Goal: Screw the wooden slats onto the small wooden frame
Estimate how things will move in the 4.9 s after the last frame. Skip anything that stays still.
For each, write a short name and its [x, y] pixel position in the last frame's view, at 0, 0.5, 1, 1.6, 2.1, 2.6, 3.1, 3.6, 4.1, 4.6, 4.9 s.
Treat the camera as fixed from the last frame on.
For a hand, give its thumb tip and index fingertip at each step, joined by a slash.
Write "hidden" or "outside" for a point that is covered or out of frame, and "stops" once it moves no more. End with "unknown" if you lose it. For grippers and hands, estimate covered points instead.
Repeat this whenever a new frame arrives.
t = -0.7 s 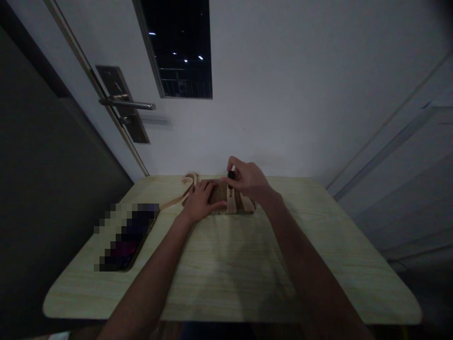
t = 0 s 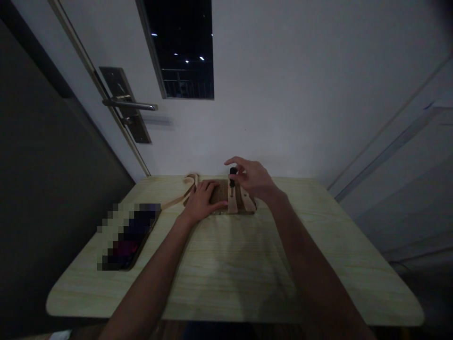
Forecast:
right hand: [232, 176]/[224, 167] [228, 171]/[224, 170] [227, 175]/[233, 174] [233, 172]/[226, 167] [229, 177]/[224, 173] [228, 178]/[232, 175] [231, 175]/[224, 172] [226, 176]/[230, 175] [230, 180]/[226, 175] [228, 177]/[227, 176] [234, 179]/[223, 174]

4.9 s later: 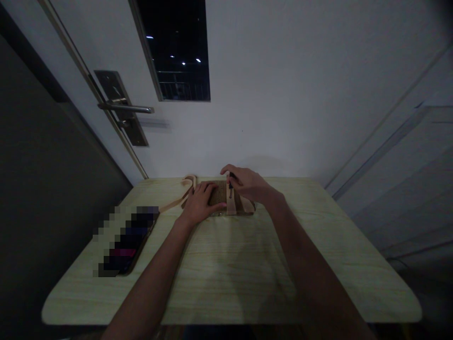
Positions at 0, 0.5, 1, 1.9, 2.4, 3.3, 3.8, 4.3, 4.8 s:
right hand: [231, 180]/[221, 176] [223, 179]/[232, 180] [231, 179]/[230, 176] [229, 178]/[222, 174] [226, 177]/[230, 177] [222, 178]/[229, 177] [233, 183]/[228, 180] [226, 176]/[230, 176] [226, 180]/[227, 179]

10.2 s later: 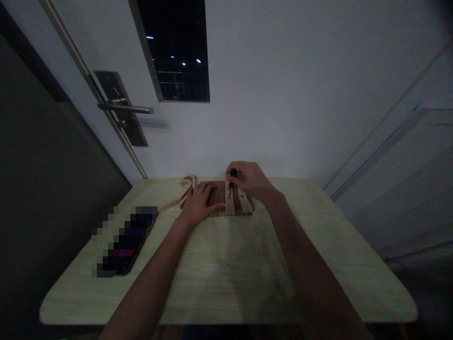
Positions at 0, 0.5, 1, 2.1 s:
right hand: [229, 179]/[227, 178] [226, 178]/[232, 175] [231, 177]/[224, 171] [230, 175]/[219, 171]

